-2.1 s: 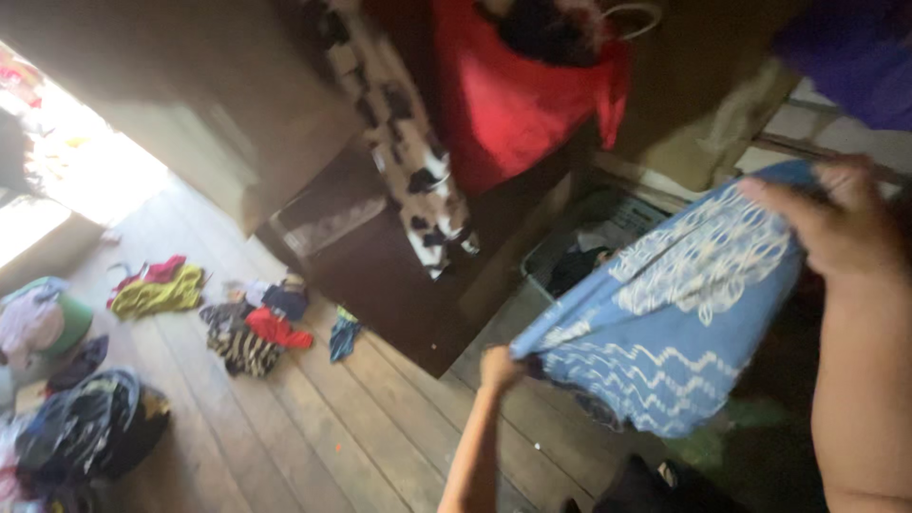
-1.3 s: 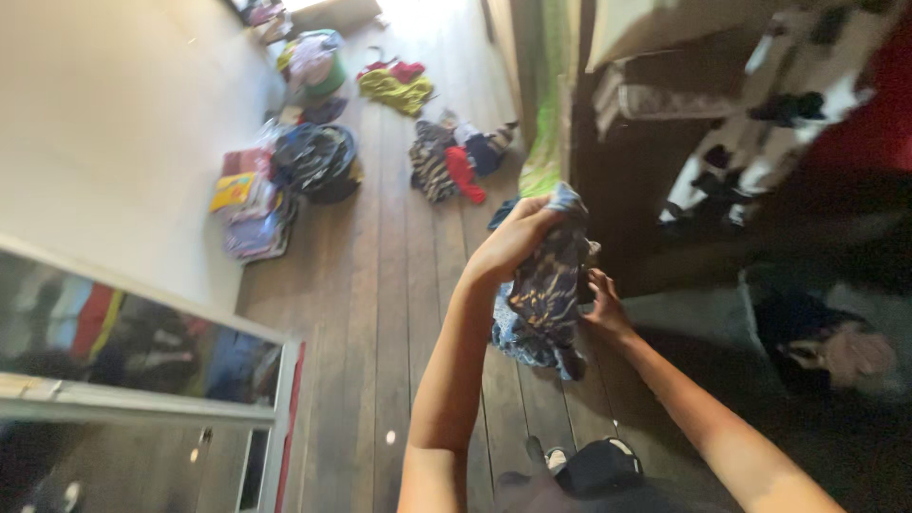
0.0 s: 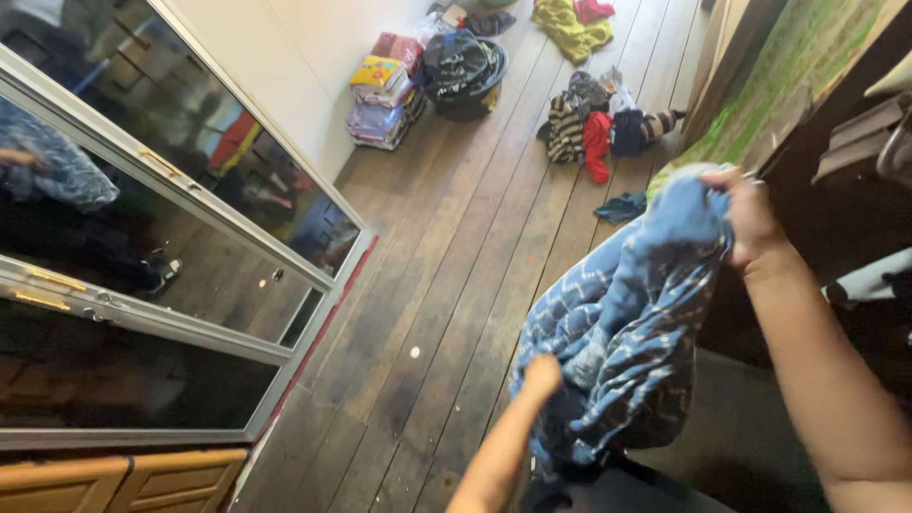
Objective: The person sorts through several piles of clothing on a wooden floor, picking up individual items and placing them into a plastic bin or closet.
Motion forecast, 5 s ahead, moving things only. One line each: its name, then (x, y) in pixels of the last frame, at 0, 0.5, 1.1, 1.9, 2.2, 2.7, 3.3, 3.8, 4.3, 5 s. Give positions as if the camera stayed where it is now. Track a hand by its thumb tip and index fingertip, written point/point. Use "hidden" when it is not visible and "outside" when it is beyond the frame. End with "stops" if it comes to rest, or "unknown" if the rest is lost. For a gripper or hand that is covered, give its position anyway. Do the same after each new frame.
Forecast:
blue cloth with white zigzag pattern: (627, 328) (557, 295) (576, 298) (547, 361) (496, 330) (490, 348) (378, 246) (299, 249) (279, 204) (173, 267)
left hand: (569, 364)/(565, 362) (555, 238)/(556, 234) (404, 241)/(405, 226) (395, 273)/(409, 268) (478, 333)/(487, 332) (343, 359)/(365, 356) (225, 334)/(249, 317) (198, 271)/(209, 264) (119, 261)/(143, 254) (27, 370)/(40, 374)
right hand: (691, 197)/(672, 196) (603, 273)/(595, 245) (659, 225)/(645, 224) (630, 271)/(614, 279) (599, 271)/(593, 266) (563, 201)/(552, 195) (461, 153)/(459, 157) (351, 171)/(347, 179) (312, 111)/(314, 123) (230, 165)/(225, 160)

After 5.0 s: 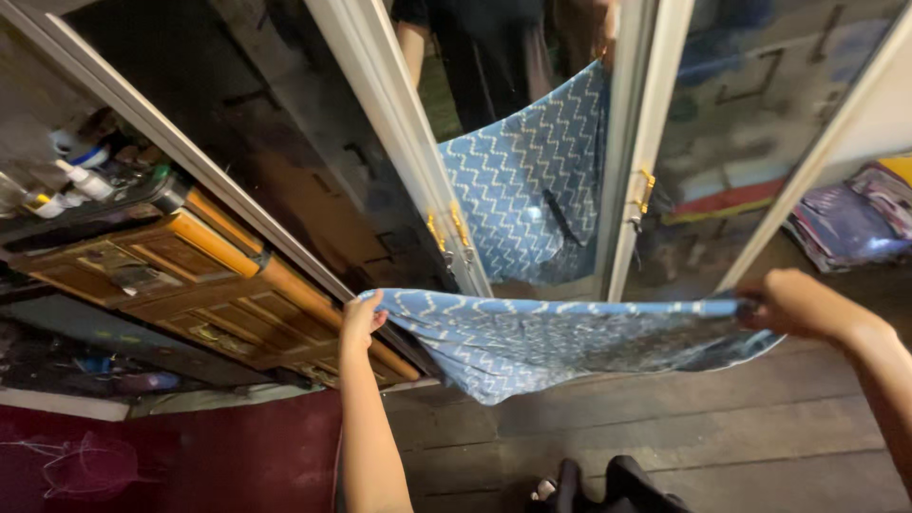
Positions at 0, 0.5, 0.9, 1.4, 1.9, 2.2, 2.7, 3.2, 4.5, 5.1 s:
blue cloth with white zigzag pattern: (549, 339) (531, 337) (576, 309) (622, 271) (559, 314) (543, 267) (558, 264) (565, 240) (482, 237) (427, 217)
dark glass wardrobe door with metal frame: (264, 143) (264, 143) (264, 143) (264, 143) (264, 143) (264, 143) (264, 143) (264, 143) (225, 221) (3, 202)
left hand: (380, 291)/(383, 296) (544, 273)/(545, 222) (495, 306)/(498, 294) (509, 288)/(516, 278) (531, 233)/(525, 220) (510, 253)/(489, 238) (537, 229)/(519, 214) (439, 261)/(437, 254) (458, 309)/(434, 310) (234, 148)/(209, 123)
right hand: (737, 320)/(734, 299) (579, 278)/(572, 260) (615, 230)/(605, 218) (710, 229)/(684, 218) (543, 205)/(533, 203) (548, 229)/(540, 211) (575, 259)/(582, 243) (513, 262)/(512, 255) (458, 274)/(452, 245) (392, 253)/(384, 223)

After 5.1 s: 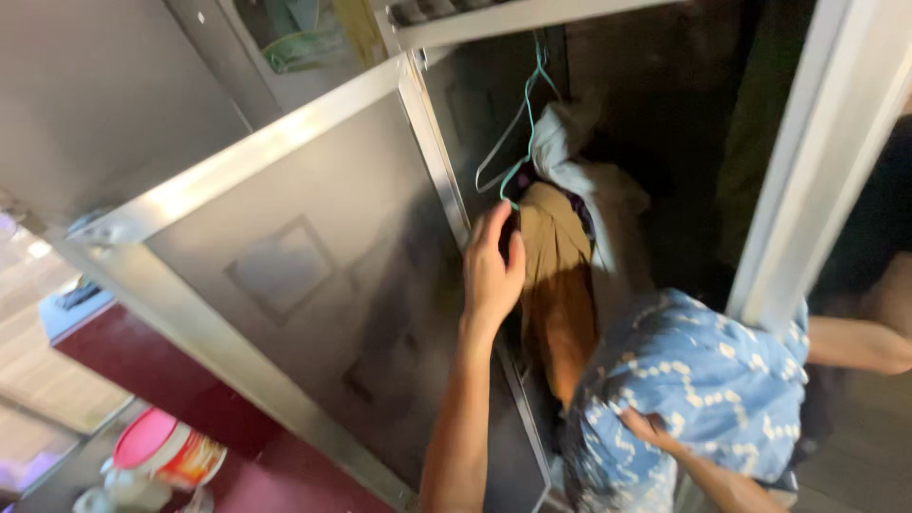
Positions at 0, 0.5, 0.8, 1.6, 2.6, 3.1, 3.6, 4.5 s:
blue cloth with white zigzag pattern: (691, 399) (681, 383) (710, 403) outside outside outside (554, 482) (648, 284)
white wire hanger: (506, 145) (531, 122) (573, 189) outside (628, 416) (527, 381) (525, 364) (663, 136)
left hand: (518, 240)/(508, 206) (518, 120)/(526, 121) (528, 215)/(533, 220) outside (543, 461)/(548, 478) (492, 470)/(499, 473) (484, 451)/(492, 455) (635, 173)/(663, 140)
right hand: (617, 413)/(625, 370) (603, 374)/(612, 341) (600, 402)/(608, 371) outside/(646, 482) (569, 503)/(556, 479) outside/(590, 495) (588, 423)/(591, 412) (673, 102)/(656, 104)

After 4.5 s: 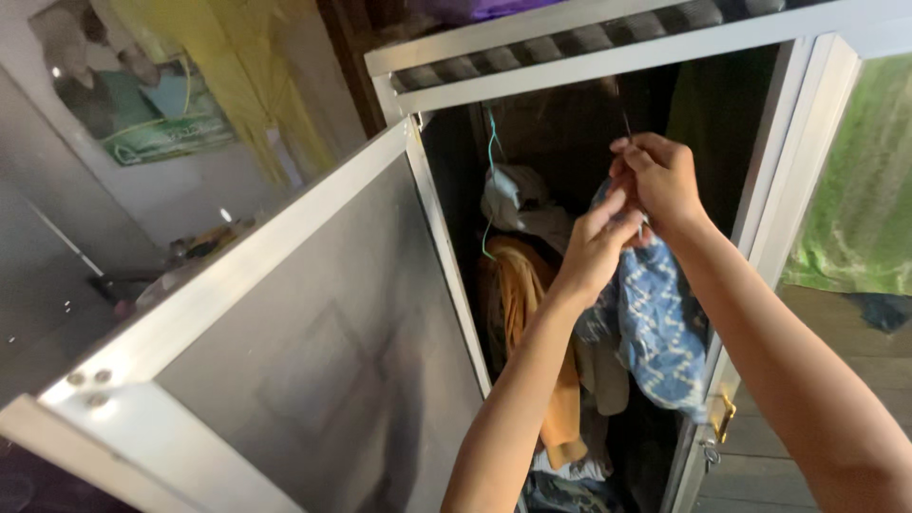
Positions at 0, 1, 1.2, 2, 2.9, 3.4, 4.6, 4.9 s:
blue cloth with white zigzag pattern: (653, 306) (607, 273) (615, 285) (615, 285) hidden hidden hidden hidden
dark glass wardrobe door with metal frame: (321, 363) (321, 363) (321, 363) (387, 432) (573, 406) (565, 350) (565, 317) (565, 317)
white wire hanger: (630, 178) (620, 218) (616, 212) hidden hidden hidden hidden hidden
left hand: (634, 210)/(641, 180) (574, 379)/(555, 341) (591, 474)/(562, 433) outside outside (694, 468)/(681, 465) (706, 483)/(684, 445) outside
right hand: (630, 150)/(614, 154) (617, 278)/(624, 230) (607, 423)/(606, 373) outside outside (701, 508)/(710, 464) outside outside

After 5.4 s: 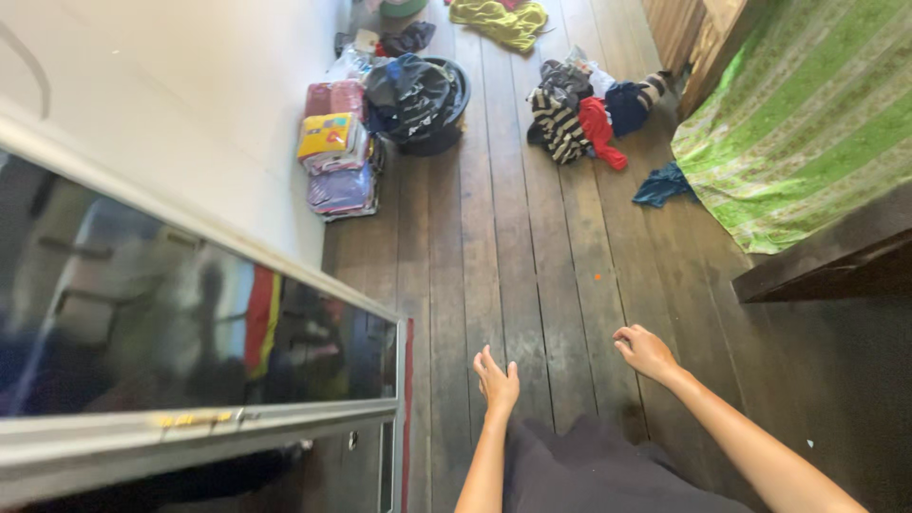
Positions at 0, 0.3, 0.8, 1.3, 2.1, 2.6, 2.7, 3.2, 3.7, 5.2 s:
grey garment: (560, 86) (560, 86) (560, 86) (560, 86) (560, 86) (560, 87) (560, 94) (571, 91) (587, 30) (703, 173)
left hand: (513, 361)/(481, 342) (495, 288)/(468, 273) (520, 128)/(499, 101) (535, 35)/(512, 14) (539, 54)/(525, 42) (549, 91)/(536, 85) (552, 91)/(539, 87) (564, 70)/(565, 74) outside (771, 106)/(775, 129)
right hand: (612, 341)/(612, 335) (594, 278)/(594, 267) (577, 125)/(584, 98) (617, 41)/(623, 14) (590, 42)/(594, 27) (571, 79)/(580, 63) (568, 85)/(581, 68) (583, 76)/(582, 79) outside (734, 121)/(765, 135)

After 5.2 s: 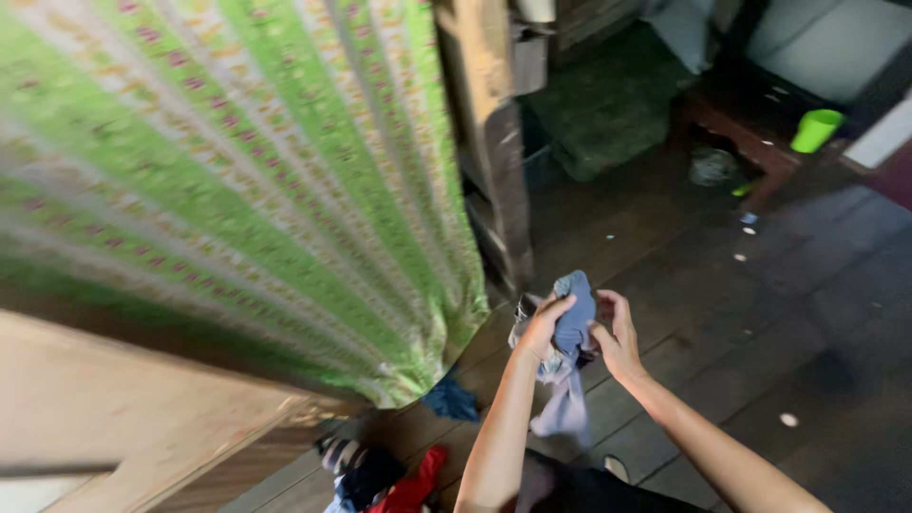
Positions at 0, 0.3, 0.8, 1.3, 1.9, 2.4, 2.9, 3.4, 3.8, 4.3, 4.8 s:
grey garment: (561, 349) (645, 299) (676, 229) (680, 137) (633, 141) (539, 103) (519, 117) (519, 117) (519, 117) hidden hidden
left hand: (571, 300)/(579, 293) (663, 261)/(661, 243) (660, 154)/(678, 157) (731, 61)/(743, 68) (617, 100)/(604, 111) (547, 25)/(536, 31) (523, 57)/(505, 57) (551, 99)/(529, 104) (616, 178)/(605, 192) (693, 287)/(696, 313) (611, 375)/(611, 421)
right hand: (584, 327)/(591, 297) (666, 286)/(659, 275) (724, 165)/(727, 160) (726, 102)/(716, 96) (694, 27)/(689, 24) (565, 23)/(555, 14) (545, 32)/(534, 29) (557, 80)/(536, 77) (605, 167)/(584, 172) (655, 280)/(634, 292) (577, 356)/(548, 372)

